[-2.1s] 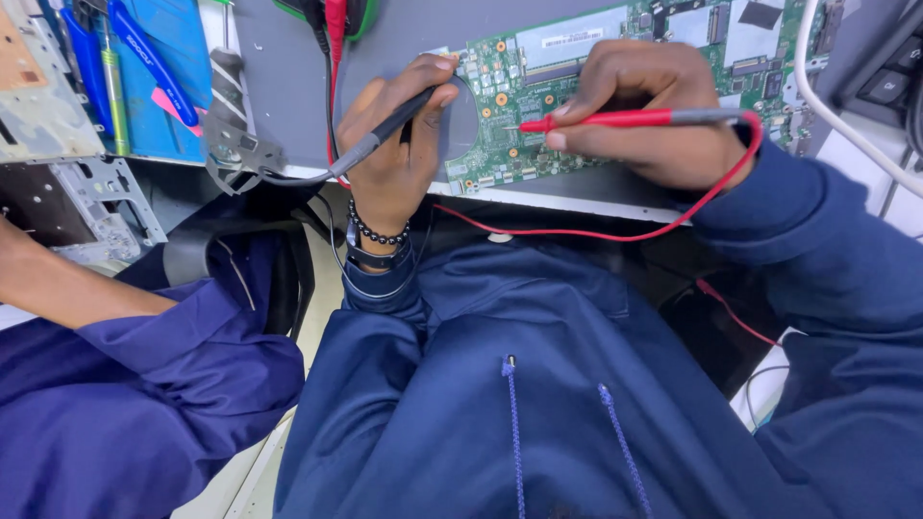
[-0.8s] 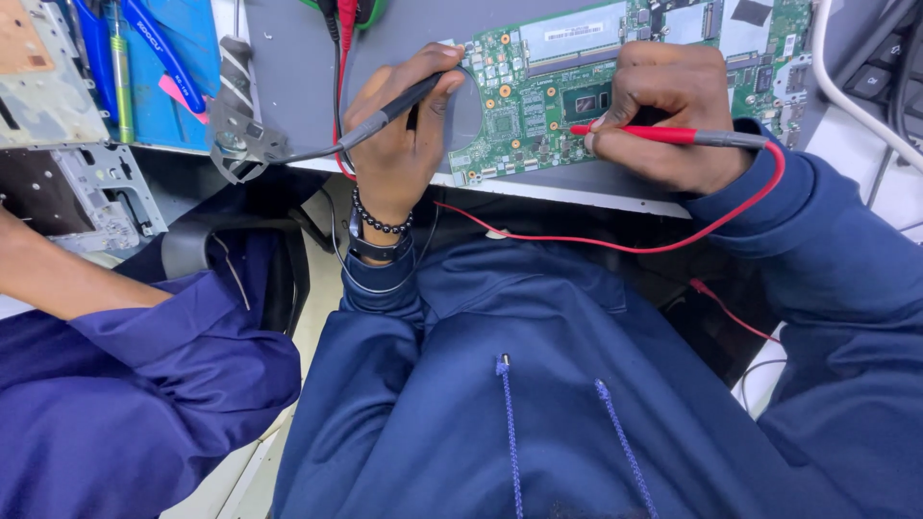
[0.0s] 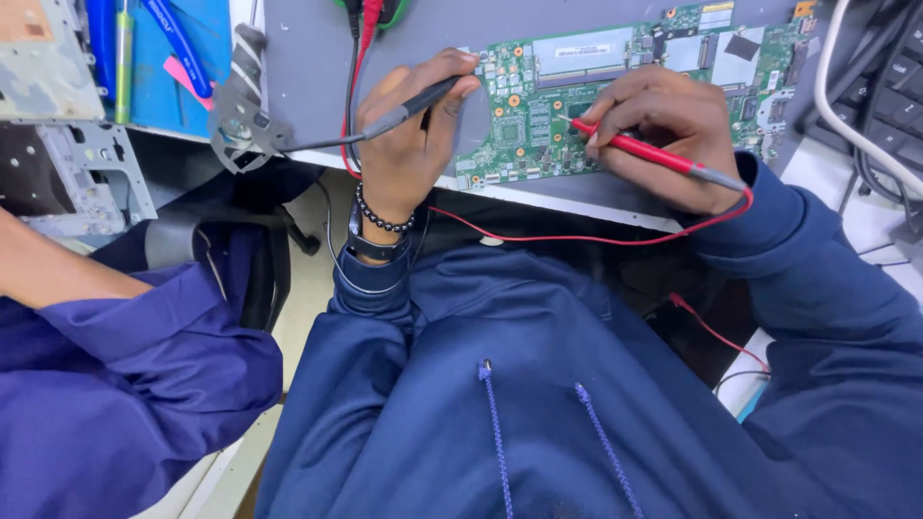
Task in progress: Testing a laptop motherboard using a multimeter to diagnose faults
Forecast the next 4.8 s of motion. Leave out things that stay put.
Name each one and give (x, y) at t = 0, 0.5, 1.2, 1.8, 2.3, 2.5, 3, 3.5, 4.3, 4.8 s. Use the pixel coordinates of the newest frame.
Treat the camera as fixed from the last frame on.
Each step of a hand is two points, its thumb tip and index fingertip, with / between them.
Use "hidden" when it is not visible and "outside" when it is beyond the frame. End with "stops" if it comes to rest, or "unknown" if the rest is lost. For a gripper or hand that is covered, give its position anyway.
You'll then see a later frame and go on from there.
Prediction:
red multimeter probe: (656, 154) (656, 163) (657, 163) (647, 179) (648, 177) (645, 175) (644, 172) (670, 148) (608, 188) (607, 190)
left hand: (470, 83)/(471, 63) (469, 73)/(470, 57) (468, 68)/(470, 52) (470, 63)/(475, 52) (468, 65)/(473, 54) (468, 65)/(470, 54) (468, 63)/(470, 52) (467, 65)/(469, 54) (468, 61)/(470, 50) (468, 74)/(467, 54)
right hand: (589, 144)/(596, 148) (583, 152)/(610, 152) (584, 145)/(610, 154) (582, 155)/(604, 166) (580, 153)/(603, 166) (579, 154)/(607, 165) (578, 154)/(606, 162) (604, 130)/(612, 119) (555, 170)/(570, 176) (553, 179)/(578, 178)

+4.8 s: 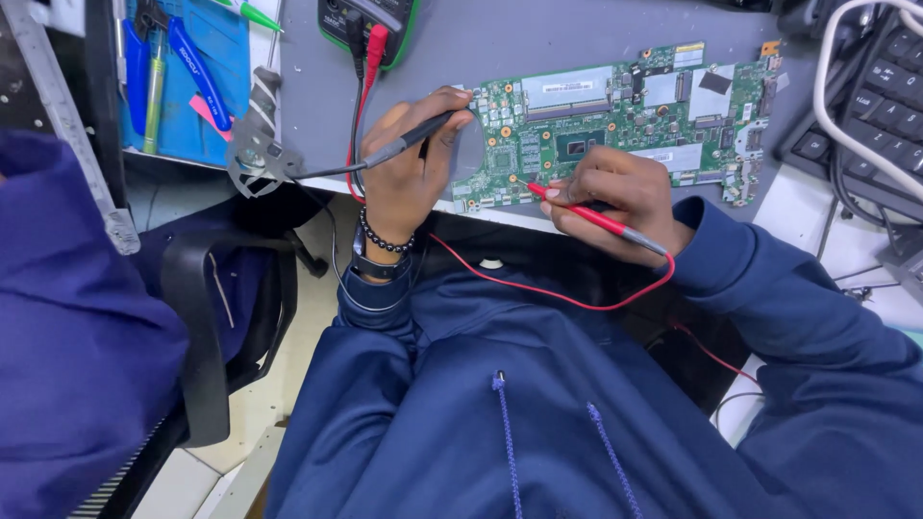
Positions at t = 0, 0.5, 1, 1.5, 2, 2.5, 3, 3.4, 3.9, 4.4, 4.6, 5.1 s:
red multimeter probe: (596, 219) (599, 219) (601, 221) (597, 217) (600, 218) (599, 216) (567, 266) (508, 272) (741, 231) (766, 231) (752, 193) (741, 151)
black multimeter probe: (411, 137) (412, 139) (418, 139) (413, 131) (415, 134) (414, 135) (417, 139) (419, 133) (410, 149) (409, 152) (408, 149) (408, 158)
left hand: (466, 117)/(464, 100) (466, 118)/(467, 101) (470, 120)/(471, 103) (469, 110)/(468, 99) (468, 113)/(470, 101) (472, 111)/(471, 103) (464, 122)/(455, 112) (457, 119)/(448, 111) (455, 125)/(452, 117) stops
right hand: (545, 209)/(568, 208) (545, 204)/(568, 205) (549, 211)/(575, 210) (551, 198)/(568, 205) (551, 198)/(576, 207) (550, 200)/(568, 205) (529, 235)/(541, 227) (462, 244)/(458, 247) (723, 241)/(734, 218) (738, 179)/(754, 187) (712, 145)/(729, 148) (712, 120)/(733, 101)

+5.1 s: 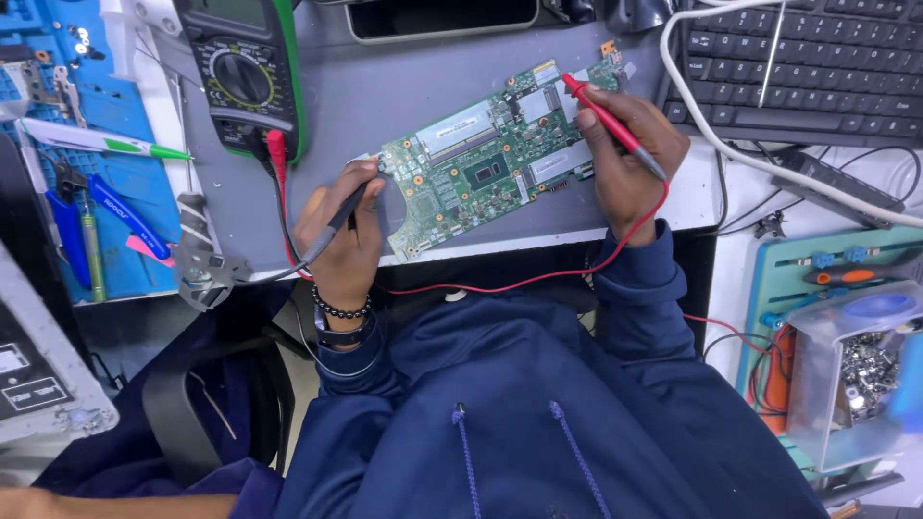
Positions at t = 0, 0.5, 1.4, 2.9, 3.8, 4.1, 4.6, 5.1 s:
red multimeter probe: (613, 125) (561, 136) (569, 145) stops
right hand: (581, 109)/(590, 89) (538, 129)/(549, 121) (553, 133)/(557, 128) stops

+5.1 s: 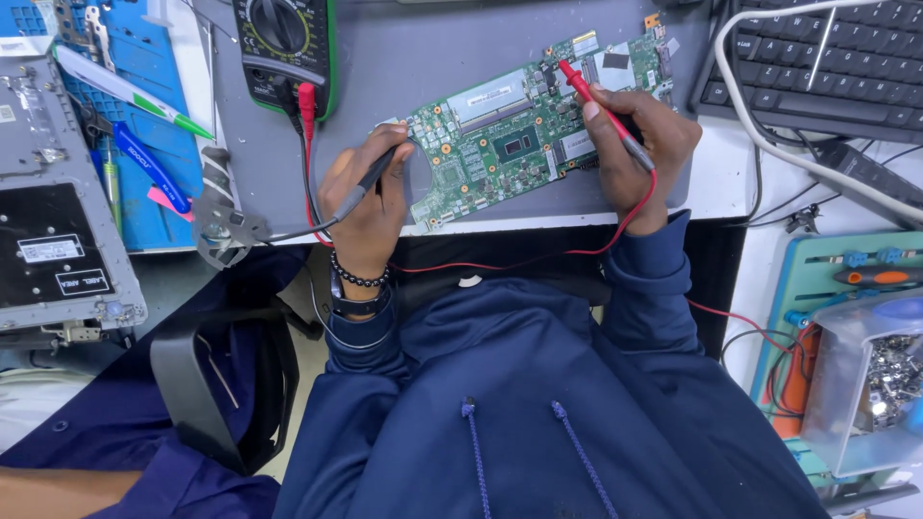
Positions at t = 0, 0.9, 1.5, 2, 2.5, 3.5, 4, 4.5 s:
red multimeter probe: (606, 114) (605, 118) (605, 120) (604, 119) (604, 119) (603, 177) (604, 178) (639, 167)
black multimeter probe: (368, 182) (367, 187) (368, 187) (367, 189) (368, 187) (366, 189) (370, 185) (403, 141)
right hand: (590, 103)/(594, 96) (589, 106)/(595, 101) (589, 107)/(594, 105) (587, 108)/(594, 102) (587, 108)/(595, 105) (579, 158)/(591, 161) (588, 165)/(595, 167) (632, 154)/(643, 151)

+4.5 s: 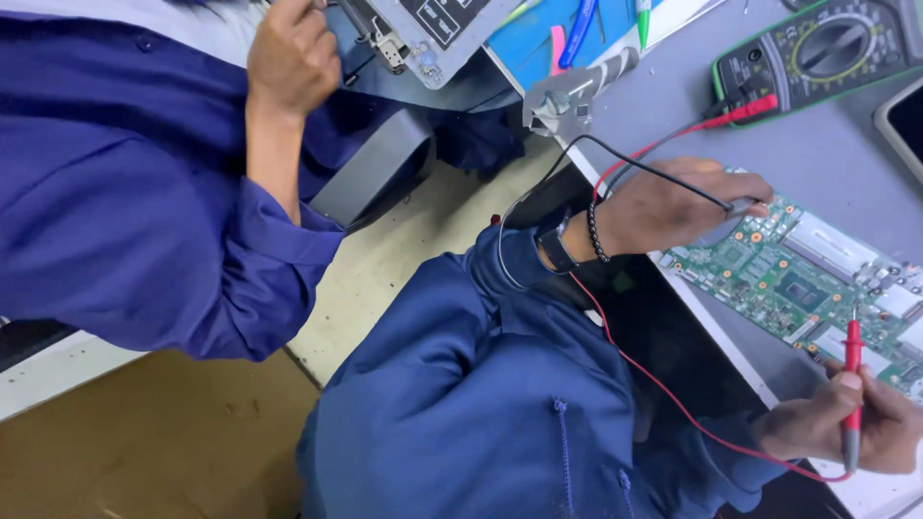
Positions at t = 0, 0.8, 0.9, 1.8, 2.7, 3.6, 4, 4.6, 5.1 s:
red multimeter probe: (852, 392) (831, 354) (834, 354) stops
black multimeter probe: (738, 208) (703, 197) (705, 197) stops
left hand: (758, 216)/(758, 207) (721, 204)/(721, 200) (723, 202)/(720, 200) (736, 203)/(727, 196) stops
right hand: (858, 379)/(869, 385) (838, 337)/(855, 320) stops

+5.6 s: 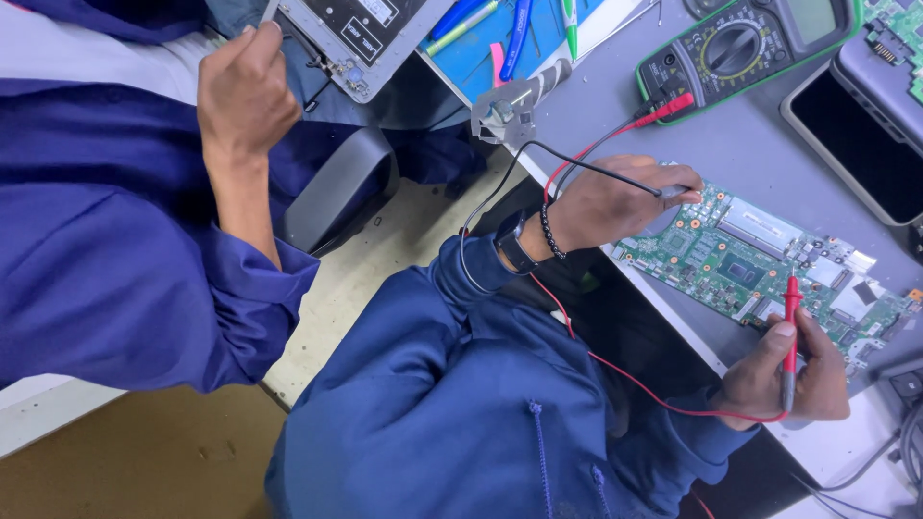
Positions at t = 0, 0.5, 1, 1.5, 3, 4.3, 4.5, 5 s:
red multimeter probe: (790, 343) (790, 342) (789, 340) (791, 341) (776, 348) (756, 314) (883, 363) (850, 393)
black multimeter probe: (672, 192) (676, 189) (677, 188) (676, 190) (669, 209) (667, 213) (666, 213) (658, 213)
left hand: (697, 196)/(689, 193) (698, 195)/(688, 188) (696, 193)/(688, 189) (696, 194)/(689, 192) (710, 214)/(712, 204) stops
right hand: (793, 324)/(807, 309) (793, 323)/(806, 307) (793, 321)/(805, 305) (796, 321)/(807, 305) (748, 308)/(775, 311) (705, 290)/(691, 290) (823, 330)/(814, 332) (802, 353)/(787, 352)

